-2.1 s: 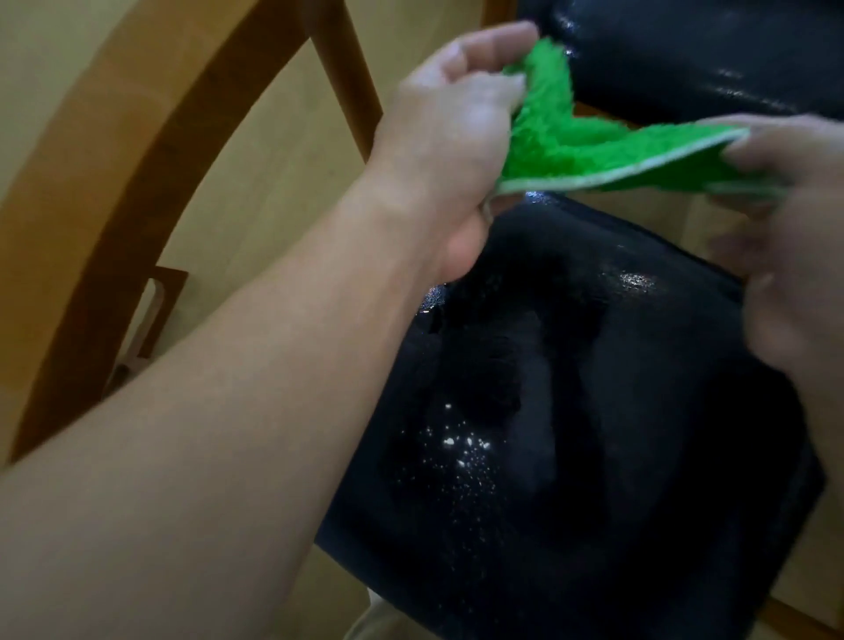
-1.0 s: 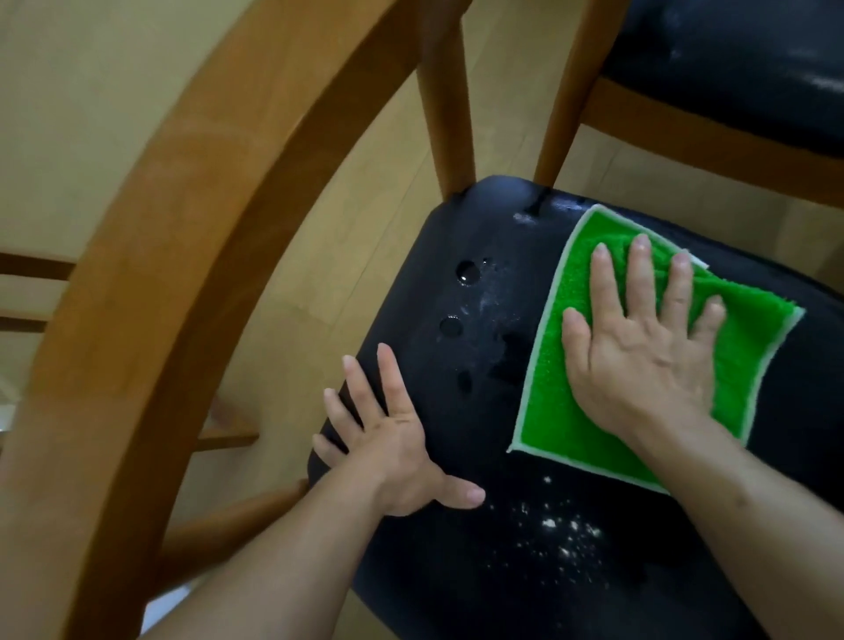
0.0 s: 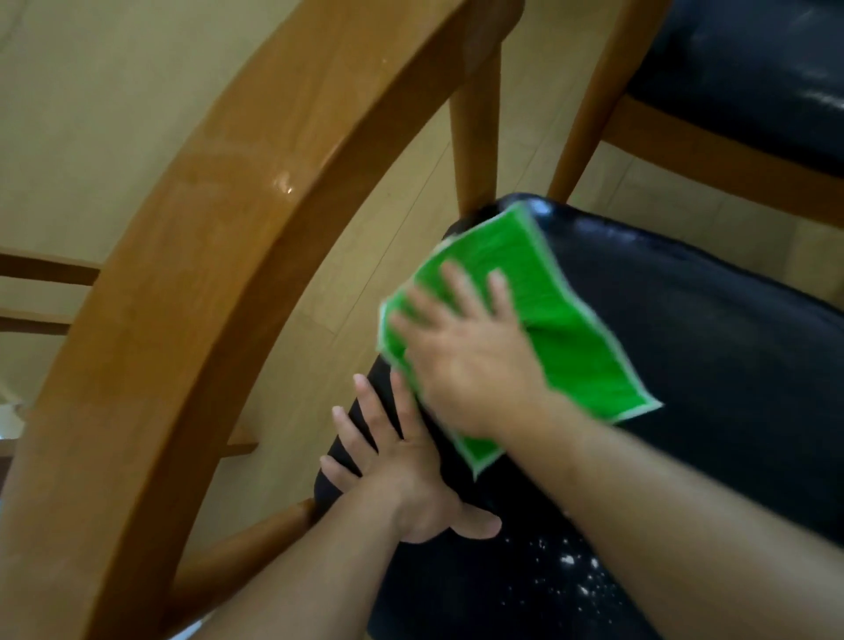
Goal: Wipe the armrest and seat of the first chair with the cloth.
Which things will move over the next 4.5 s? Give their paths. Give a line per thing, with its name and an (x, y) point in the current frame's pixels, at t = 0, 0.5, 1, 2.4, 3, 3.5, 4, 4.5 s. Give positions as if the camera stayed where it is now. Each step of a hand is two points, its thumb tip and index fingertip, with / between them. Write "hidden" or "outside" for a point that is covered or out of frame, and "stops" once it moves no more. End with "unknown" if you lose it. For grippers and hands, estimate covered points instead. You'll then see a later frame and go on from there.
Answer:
green cloth with white trim: (512, 337) (577, 288) (502, 357) (659, 311) (582, 297) (704, 323) (655, 311) (697, 322)
left hand: (495, 541)/(388, 371) (498, 542)/(390, 370) (511, 543)/(393, 368) (508, 526)/(384, 369) (537, 422)/(488, 265) (589, 425)/(527, 249) (609, 435)/(535, 259) (601, 436)/(530, 248)
right hand: (400, 348)/(385, 296) (519, 226)/(546, 196) (414, 359)/(403, 305) (622, 223)/(637, 236) (513, 259)/(528, 209) (670, 227)/(674, 248) (597, 239)/(611, 211) (655, 218)/(653, 241)

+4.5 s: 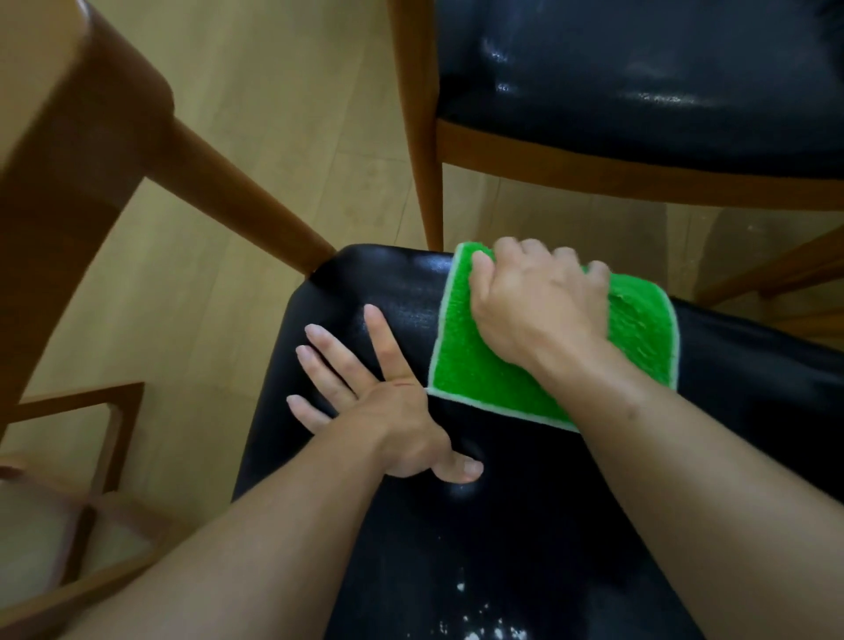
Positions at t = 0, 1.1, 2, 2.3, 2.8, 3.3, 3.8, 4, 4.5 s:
green cloth with white trim: (554, 337) (469, 323) (530, 335) (533, 342) (722, 397) (535, 345) (802, 433) (748, 487) (763, 404)
left hand: (479, 490)/(361, 311) (471, 489)/(352, 325) (482, 489)/(364, 310) (491, 491)/(368, 310) (486, 487)/(362, 310) (487, 489)/(367, 310) (497, 488)/(367, 314) stops
right hand: (483, 246)/(500, 260) (382, 251)/(399, 251) (451, 263)/(480, 261) (452, 293)/(468, 249) (689, 308)/(712, 299) (456, 307)/(477, 255) (755, 355)/(788, 322) (652, 449)/(718, 396) (733, 316)/(732, 314)

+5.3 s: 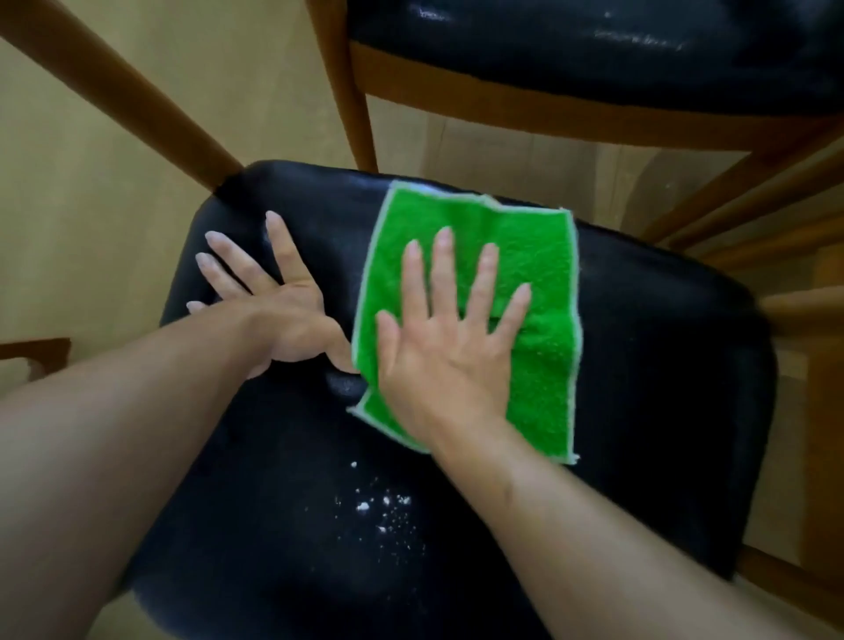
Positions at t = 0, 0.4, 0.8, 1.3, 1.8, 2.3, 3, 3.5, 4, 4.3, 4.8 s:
green cloth with white trim: (468, 321) (652, 312) (610, 330) (513, 503) (364, 403) (353, 465) (290, 307) (282, 383) (245, 373) (250, 363) (303, 364)
left hand: (364, 373)/(261, 202) (384, 372)/(264, 214) (332, 359)/(233, 279) (300, 583)/(127, 440) (300, 596)/(138, 434) (293, 593)/(141, 434) (299, 588)/(151, 440) (301, 600)/(163, 439) (294, 600)/(151, 449) (298, 601)/(173, 440) (296, 598)/(162, 444)
right hand: (386, 313)/(421, 242) (621, 251)/(653, 220) (545, 309)/(609, 259) (429, 516)/(478, 435) (281, 444)/(286, 367) (286, 524)/(279, 447) (210, 337)/(210, 271) (218, 434)/(197, 382) (167, 442)/(164, 394) (189, 411)/(167, 358) (255, 414)/(248, 348)

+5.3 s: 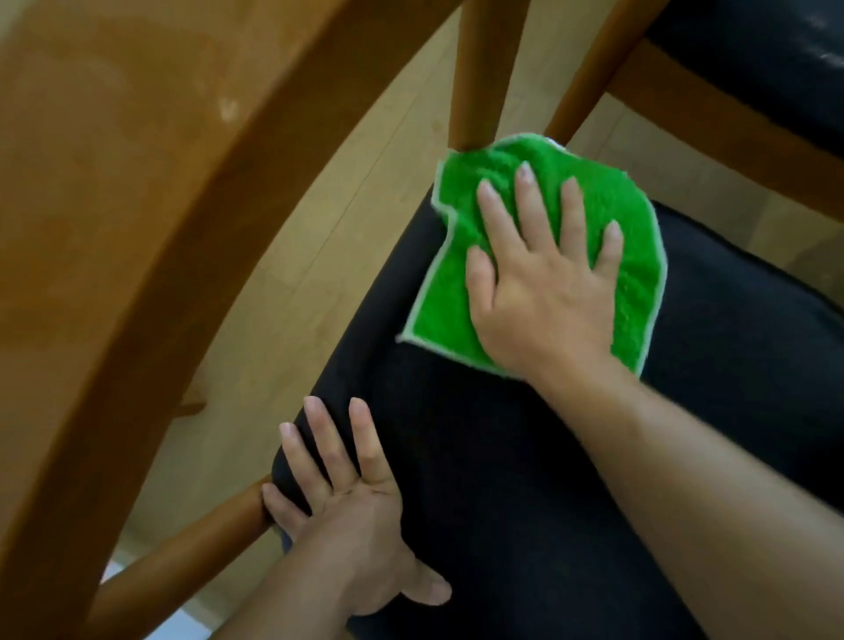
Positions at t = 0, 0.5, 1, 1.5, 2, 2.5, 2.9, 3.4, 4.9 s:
green cloth with white trim: (541, 257) (546, 493) (554, 474) (381, 491) (461, 310) (447, 349) (390, 442) (467, 262) (722, 419)
left hand: (453, 615)/(337, 410) (442, 582)/(346, 396) (400, 446)/(347, 367) (317, 346)/(335, 365) (328, 350)/(323, 329) (360, 368)/(348, 346) (348, 387)/(333, 347) (338, 376)/(331, 353) (478, 447)/(454, 361)
right hand: (474, 249)/(488, 187) (473, 528)/(474, 448) (476, 491)/(483, 406) (290, 573)/(274, 493) (355, 347)/(357, 282) (348, 388)/(350, 321) (286, 515)/(266, 436) (378, 274)/(391, 239) (646, 422)/(674, 343)

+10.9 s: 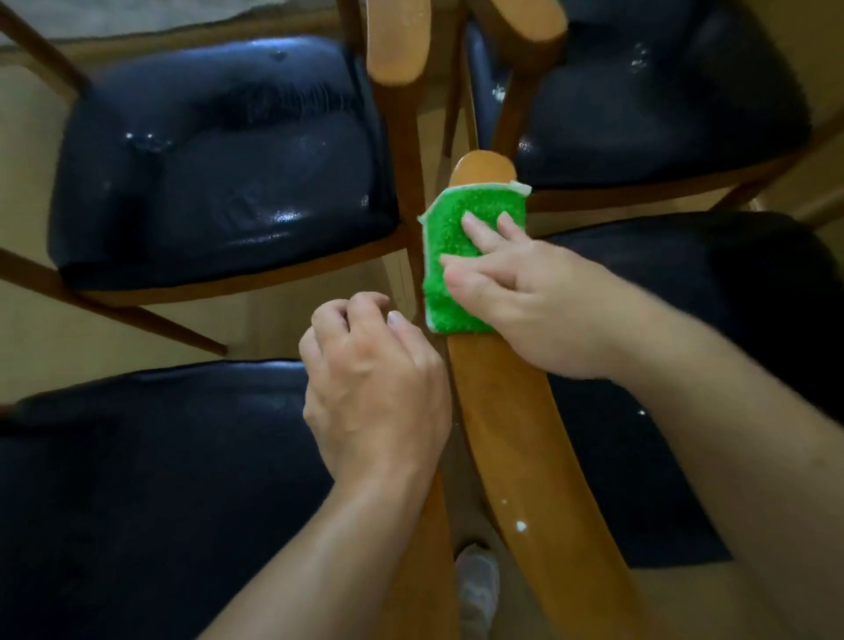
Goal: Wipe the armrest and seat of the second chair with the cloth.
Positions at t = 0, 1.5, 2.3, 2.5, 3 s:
green cloth with white trim: (475, 257) (488, 356) (502, 374) (492, 325) (467, 227)
left hand: (392, 313)/(385, 297) (402, 311)/(393, 329) (405, 303)/(398, 330) (404, 303)/(397, 330) (401, 300)/(400, 324)
right hand: (449, 253)/(424, 256) (464, 397)/(471, 301) (482, 405)/(526, 281) (472, 338)/(509, 230) (428, 259)/(414, 205)

